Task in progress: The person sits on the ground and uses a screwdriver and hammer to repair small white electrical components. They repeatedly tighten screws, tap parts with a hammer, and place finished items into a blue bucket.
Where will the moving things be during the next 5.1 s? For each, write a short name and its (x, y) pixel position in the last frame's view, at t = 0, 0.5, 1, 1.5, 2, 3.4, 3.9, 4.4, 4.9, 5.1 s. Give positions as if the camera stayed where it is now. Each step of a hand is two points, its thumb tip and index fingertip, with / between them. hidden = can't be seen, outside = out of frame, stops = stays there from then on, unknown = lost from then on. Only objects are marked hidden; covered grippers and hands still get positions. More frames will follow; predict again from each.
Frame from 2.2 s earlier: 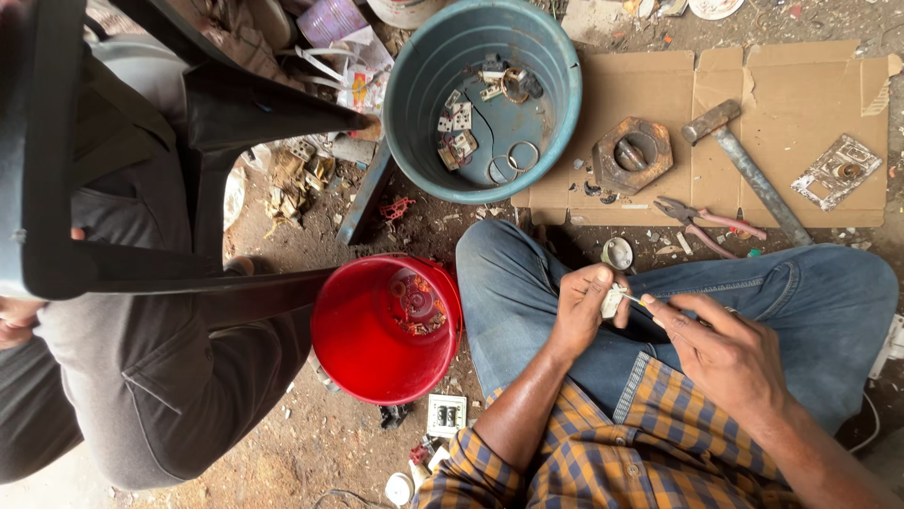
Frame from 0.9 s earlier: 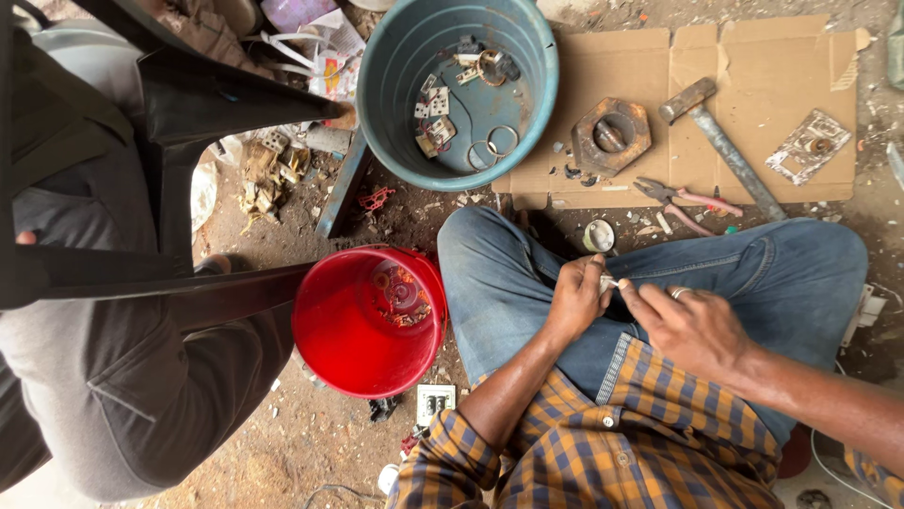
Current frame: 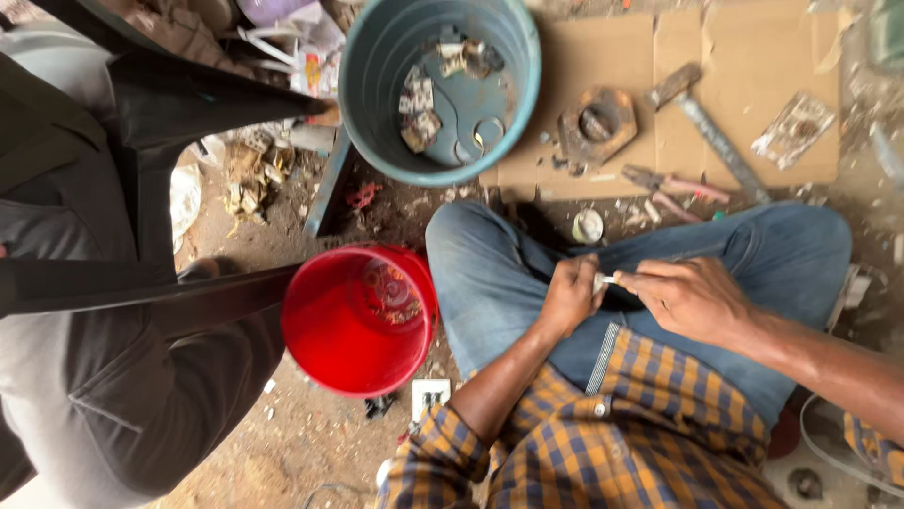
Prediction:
white electrical switch body: (600, 283) (594, 278) (606, 293) (610, 305) (608, 305) (605, 309) (567, 267) (601, 296) (624, 299) (625, 304)
green and yellow screwdriver: (619, 281) (626, 285) (633, 288) (653, 291) (631, 302) (647, 295) (709, 248) (665, 300) (678, 296) (679, 298)
left hand: (594, 255)/(599, 287) (583, 252)/(596, 278) (603, 267)/(606, 296) (619, 283)/(621, 309) (617, 276)/(604, 309) (628, 281)/(617, 314) (561, 233)/(582, 254) (580, 266)/(612, 252) (634, 336)/(620, 274) (630, 337)/(624, 275)
right hand: (643, 291)/(620, 277) (634, 301)/(612, 273) (642, 290)/(624, 284) (650, 301)/(629, 292) (644, 304)/(635, 299) (640, 306)/(628, 296) (698, 238)/(696, 223) (632, 310)/(636, 271) (648, 303)/(646, 285) (648, 308)/(647, 289)

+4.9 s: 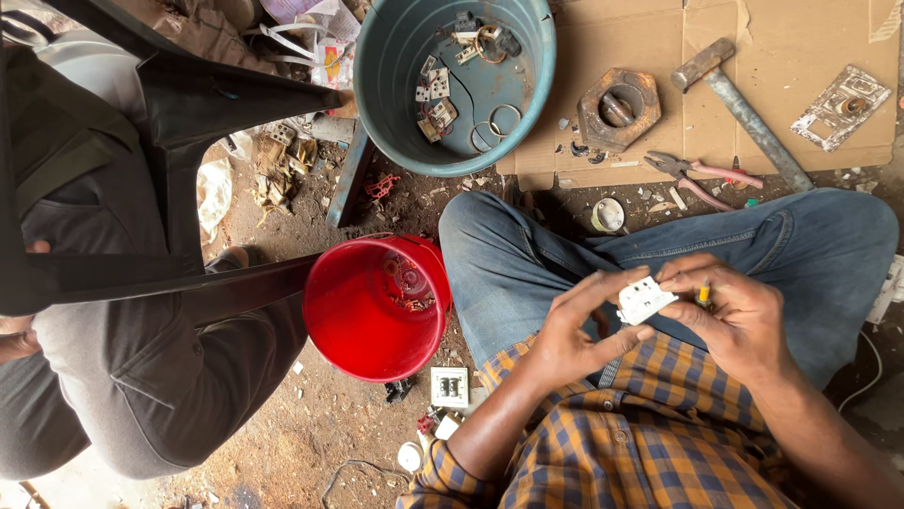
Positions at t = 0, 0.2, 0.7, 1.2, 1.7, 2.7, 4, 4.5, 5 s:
white electrical switch body: (644, 300) (644, 305) (638, 300) (636, 305) (603, 319) (592, 321) (602, 329) (587, 322) (598, 311)
green and yellow screwdriver: (703, 297) (704, 300) (705, 311) (696, 314) (656, 338) (641, 331) (643, 351) (628, 344) (634, 333)
left hand: (652, 338)/(640, 274) (647, 340)/(643, 275) (631, 326)/(621, 268) (625, 319)/(628, 267) (597, 279)/(614, 299) (566, 276)/(589, 312) (588, 294)/(616, 334) (552, 285)/(593, 303) (563, 273)/(602, 293)
right hand: (670, 303)/(669, 285) (669, 309)/(670, 289) (666, 310)/(674, 295) (654, 325)/(661, 278) (659, 339)/(643, 311) (633, 346)/(623, 323) (638, 358)/(628, 339) (614, 343)/(611, 328) (622, 333)/(616, 316)

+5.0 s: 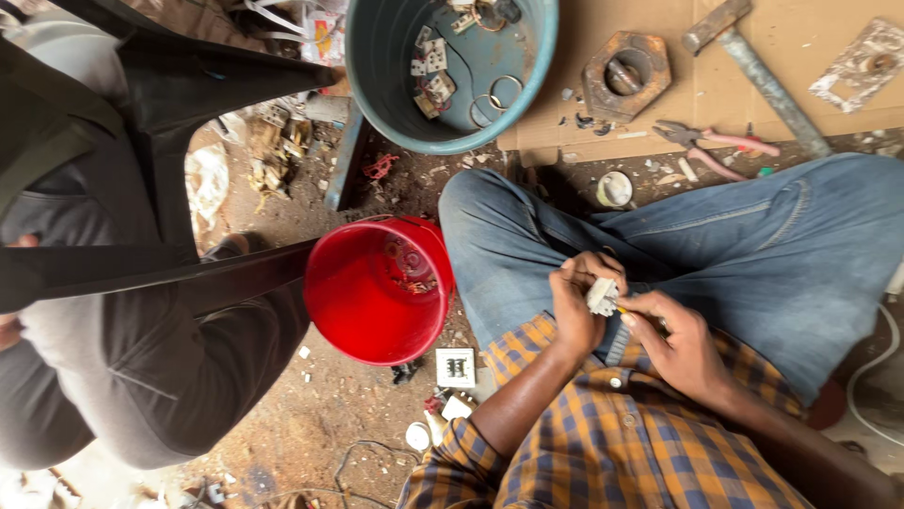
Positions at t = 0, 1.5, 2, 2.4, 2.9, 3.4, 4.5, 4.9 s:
white electrical switch body: (603, 297) (600, 272) (583, 271) (580, 269) (583, 270) (583, 268) stops
green and yellow screwdriver: (641, 318) (657, 313) (616, 290) (611, 289) stops
left hand: (567, 258)/(608, 278) (560, 240)/(623, 256) (544, 244)/(594, 253) (542, 247)/(591, 253) (546, 248)/(594, 254) (561, 248)/(592, 256) stops
right hand: (628, 318)/(622, 301) (650, 319)/(639, 290) (613, 296)/(603, 275) (607, 295)/(603, 279) (608, 295)/(606, 284) (605, 296)/(598, 280) stops

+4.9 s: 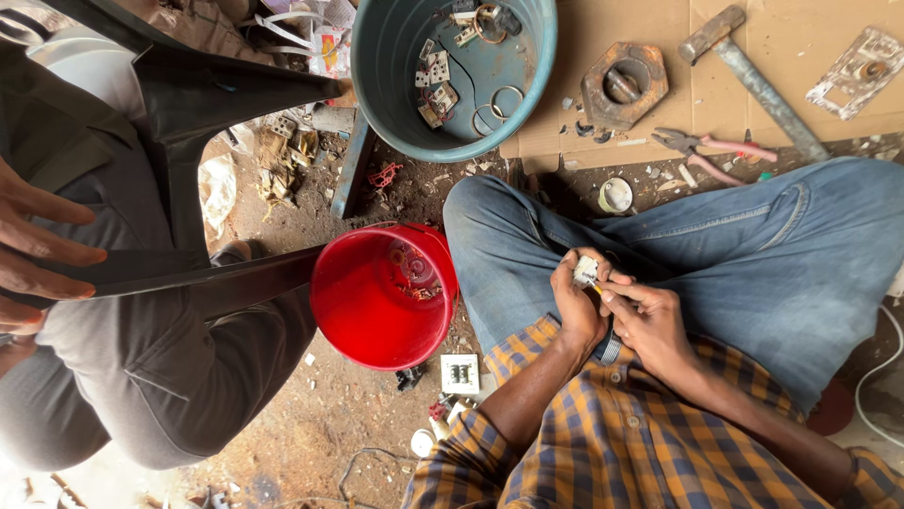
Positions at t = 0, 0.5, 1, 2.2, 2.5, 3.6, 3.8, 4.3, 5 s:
white electrical switch body: (586, 270) (580, 274) (596, 285) (604, 285) (601, 285) (598, 282) (599, 284) (612, 287) (602, 281)
green and yellow screwdriver: (607, 294) (600, 297) (650, 296) (634, 299) (629, 297) (631, 294) (654, 283) (687, 280) (699, 257)
left hand: (569, 253)/(597, 267) (563, 259)/(591, 270) (569, 255)/(615, 274) (587, 271)/(619, 284) (584, 270)/(615, 284) (577, 263)/(615, 276) (577, 262)/(612, 276) (585, 269)/(636, 272) (593, 271)/(620, 262)
right hand: (604, 299)/(595, 286) (601, 302)/(591, 292) (658, 303)/(646, 285) (643, 309)/(629, 291) (644, 309)/(626, 289) (630, 298)/(627, 280) (651, 285)/(653, 270) (677, 261)/(661, 259) (677, 252)/(666, 243)

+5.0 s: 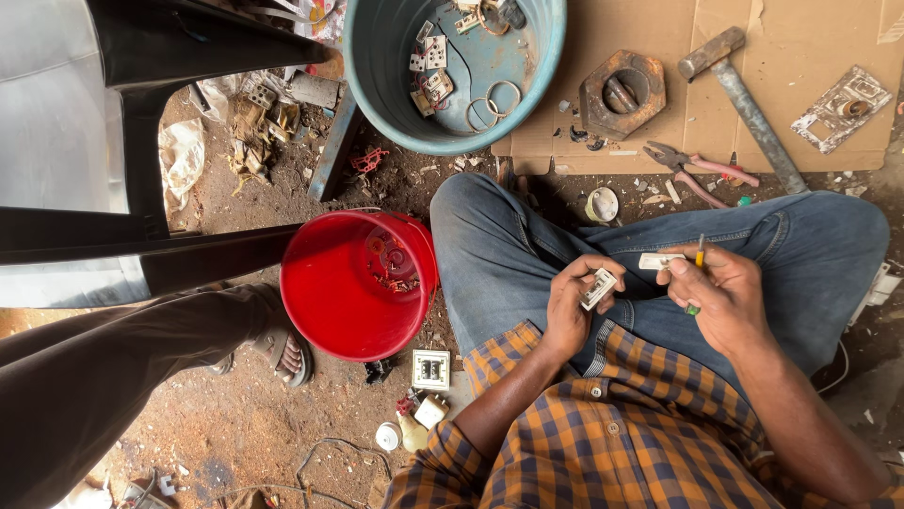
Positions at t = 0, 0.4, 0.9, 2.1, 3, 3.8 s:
white electrical switch body: (597, 288) (600, 285) (583, 269) (584, 272) (506, 304) hidden
green and yellow screwdriver: (698, 273) (721, 222) (686, 248) (609, 283) (621, 305) (589, 322)
small white switch rocker cover: (658, 260) (678, 228) hidden hidden hidden hidden
left hand: (589, 277)/(618, 270) (597, 276)/(618, 263) (566, 259)/(593, 228) (577, 274)/(593, 225) (522, 305)/(523, 287) (556, 322)/(551, 304)
right hand: (676, 265)/(666, 255) (692, 227)/(685, 220) (653, 243)/(647, 227) (596, 290)/(594, 277) (621, 252)/(552, 243) (581, 285)/(528, 267)

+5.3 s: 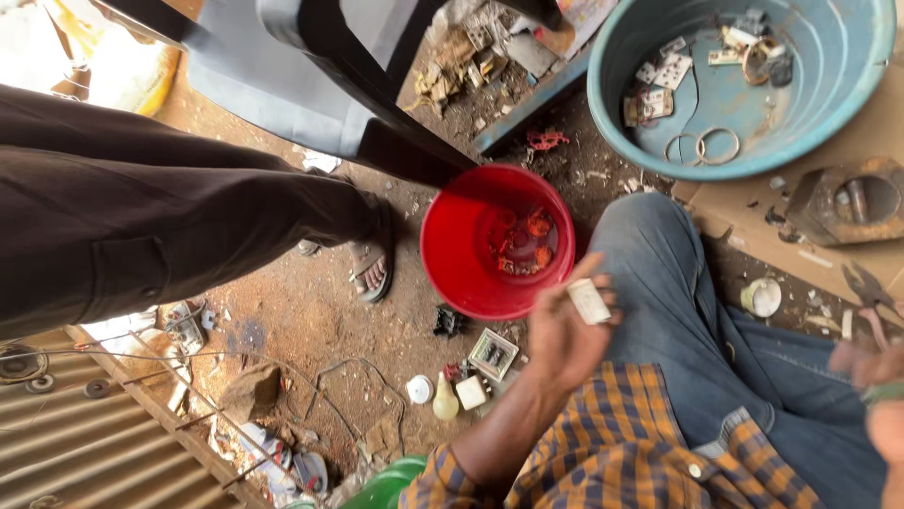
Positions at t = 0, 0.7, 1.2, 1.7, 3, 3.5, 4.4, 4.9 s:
white electrical switch body: (588, 301) (744, 364) (783, 377) (787, 381) (785, 389) (802, 389) (842, 202) (813, 213)
green and yellow screwdriver: (883, 379) (839, 417) (839, 400) (839, 406) (844, 408) (895, 423) (820, 289) (820, 289)
left hand: (568, 279)/(597, 254) (712, 333)/(774, 320) (753, 353)/(788, 355) (766, 364)/(782, 371) (790, 401)/(785, 372) (804, 407)/(798, 375) (833, 207)/(830, 192) (801, 223)/(803, 203)
right hand: (849, 369)/(833, 344) (808, 416)/(815, 390) (811, 405)/(792, 378) (803, 419)/(794, 382) (823, 402)/(771, 414) (828, 405)/(825, 382) outside outside

